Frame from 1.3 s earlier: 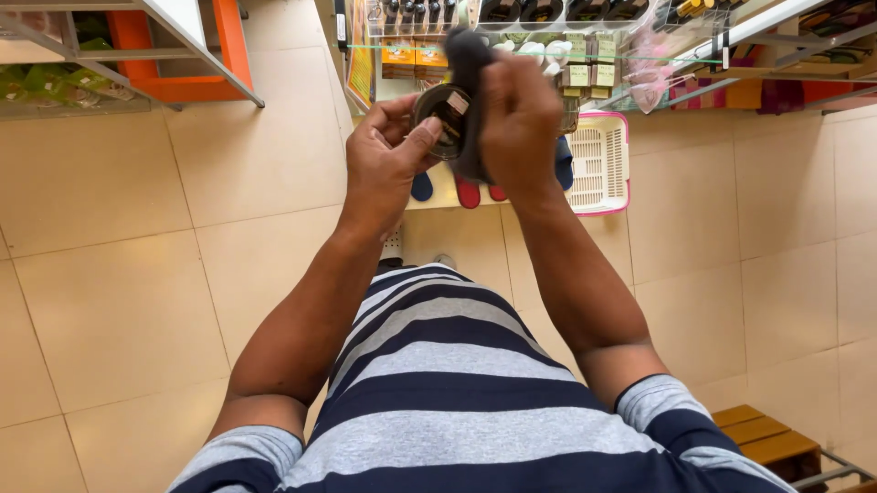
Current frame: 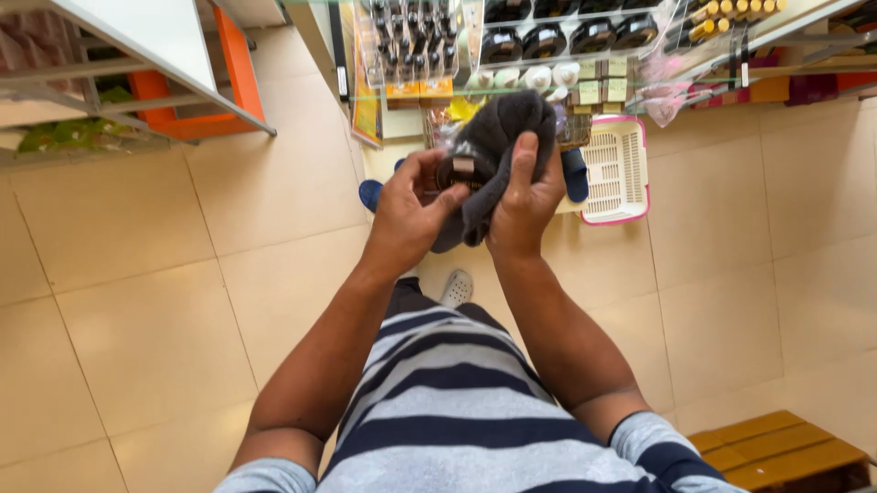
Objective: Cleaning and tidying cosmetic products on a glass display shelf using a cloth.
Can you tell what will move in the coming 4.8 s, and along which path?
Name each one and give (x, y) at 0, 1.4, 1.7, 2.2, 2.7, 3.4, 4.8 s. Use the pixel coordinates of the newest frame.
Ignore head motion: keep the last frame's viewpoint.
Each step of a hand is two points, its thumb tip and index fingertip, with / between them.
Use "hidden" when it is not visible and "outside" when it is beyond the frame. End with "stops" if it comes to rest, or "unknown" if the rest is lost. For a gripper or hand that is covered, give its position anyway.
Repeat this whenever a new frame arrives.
dark gray cloth: (502, 151) (462, 191) (458, 189) (453, 186) (451, 186) (454, 184) (465, 185)
round black cosmetic jar: (462, 171) outside outside outside outside outside outside
left hand: (463, 189)/(452, 150) outside outside outside outside outside outside
right hand: (527, 143)/(518, 127) (458, 168)/(457, 132) (454, 167)/(452, 133) (451, 164)/(448, 133) (452, 164)/(450, 133) (456, 163)/(455, 131) (462, 156)/(459, 126)

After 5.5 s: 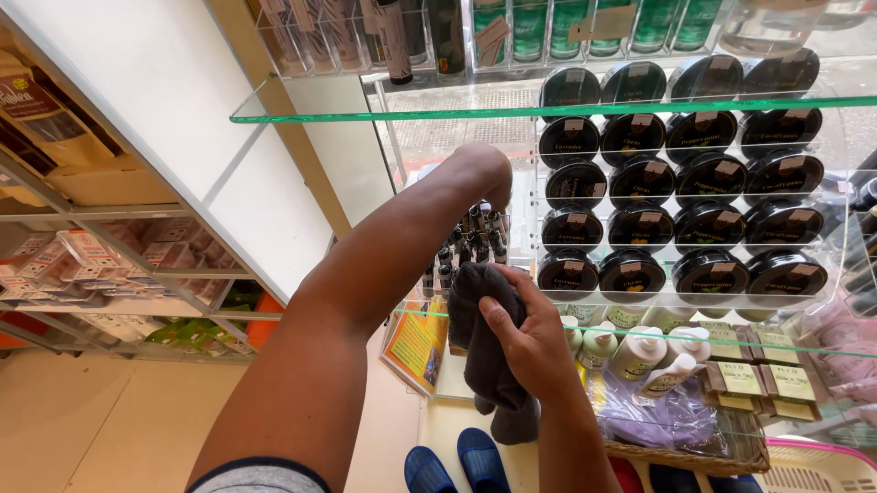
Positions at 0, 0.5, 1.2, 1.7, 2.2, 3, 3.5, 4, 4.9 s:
dark gray cloth: (489, 342) (489, 338) (486, 331) (481, 320) (403, 303) (403, 326) (460, 338) (426, 333) (430, 290)
round black cosmetic jar: hidden hidden (481, 194) (468, 161) (405, 350) (419, 358) (428, 363) (430, 362) (423, 283)
left hand: (516, 202)/(494, 188) (486, 208)/(468, 200) (502, 144)/(484, 151) (478, 165)/(470, 184) (415, 341)/(456, 330) (406, 347)/(423, 339) (396, 359)/(418, 352) (407, 367)/(419, 336) (402, 270)/(410, 259)
right hand: (484, 303)/(484, 272) (484, 299)/(486, 267) (484, 291)/(485, 263) (500, 289)/(496, 258) (424, 327)/(443, 267) (422, 330)/(430, 301) (472, 313)/(480, 303) (420, 326)/(428, 296) (463, 252)/(460, 264)

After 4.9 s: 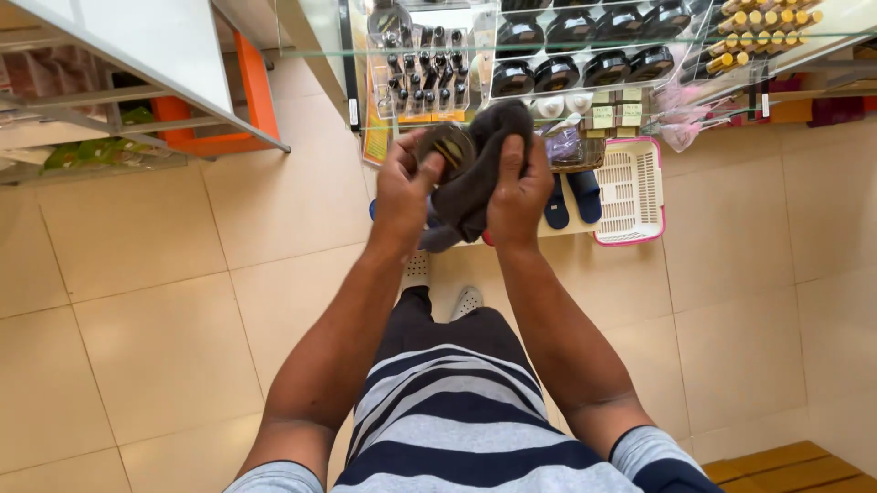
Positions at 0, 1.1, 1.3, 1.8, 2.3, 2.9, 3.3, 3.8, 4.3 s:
dark gray cloth: (478, 175) (506, 154) (493, 150) (468, 198) (468, 181) (476, 175) stops
round black cosmetic jar: (445, 151) hidden hidden outside (471, 16) (483, 39) (480, 44) stops
left hand: (437, 151)/(431, 129) outside outside outside outside outside/(421, 3) (430, 3)/(416, 1) outside outside
right hand: (511, 140)/(499, 144) (513, 106)/(498, 109) (503, 105)/(490, 106) (480, 149)/(470, 154) (484, 140)/(472, 140) (491, 135)/(479, 134) stops

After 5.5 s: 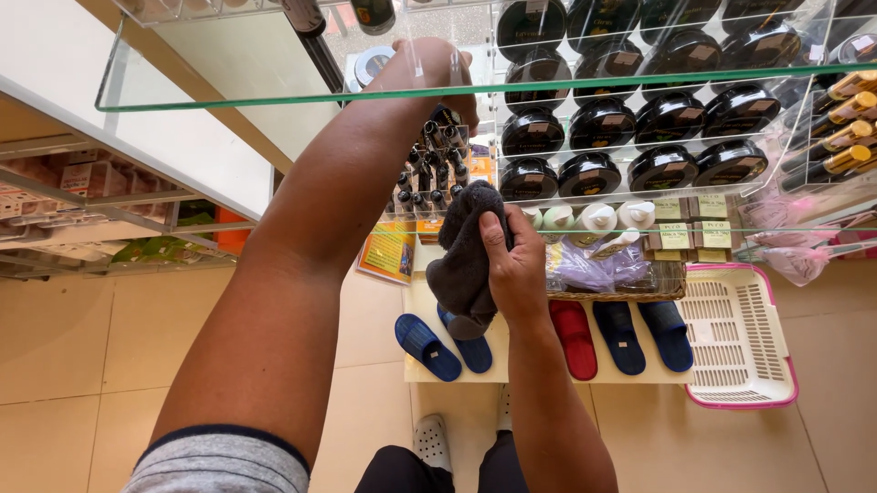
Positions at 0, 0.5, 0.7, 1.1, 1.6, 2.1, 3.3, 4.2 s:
dark gray cloth: (465, 257) (463, 255) (464, 256) (459, 255) (454, 261) (449, 274) (521, 450) (635, 489)
left hand: (472, 125)/(459, 60) (450, 53)/(436, 17) (410, 58)/(401, 49) (426, 64)/(423, 55) (467, 64)/(445, 43) (457, 92)/(438, 72) (439, 408)/(453, 441) (496, 458)/(493, 452)
right hand: (484, 215)/(473, 217) (485, 212)/(473, 211) (485, 214)/(474, 212) (480, 209)/(471, 209) (473, 210)/(463, 210) (466, 217)/(460, 217) (585, 471)/(607, 413) (768, 433)/(722, 394)

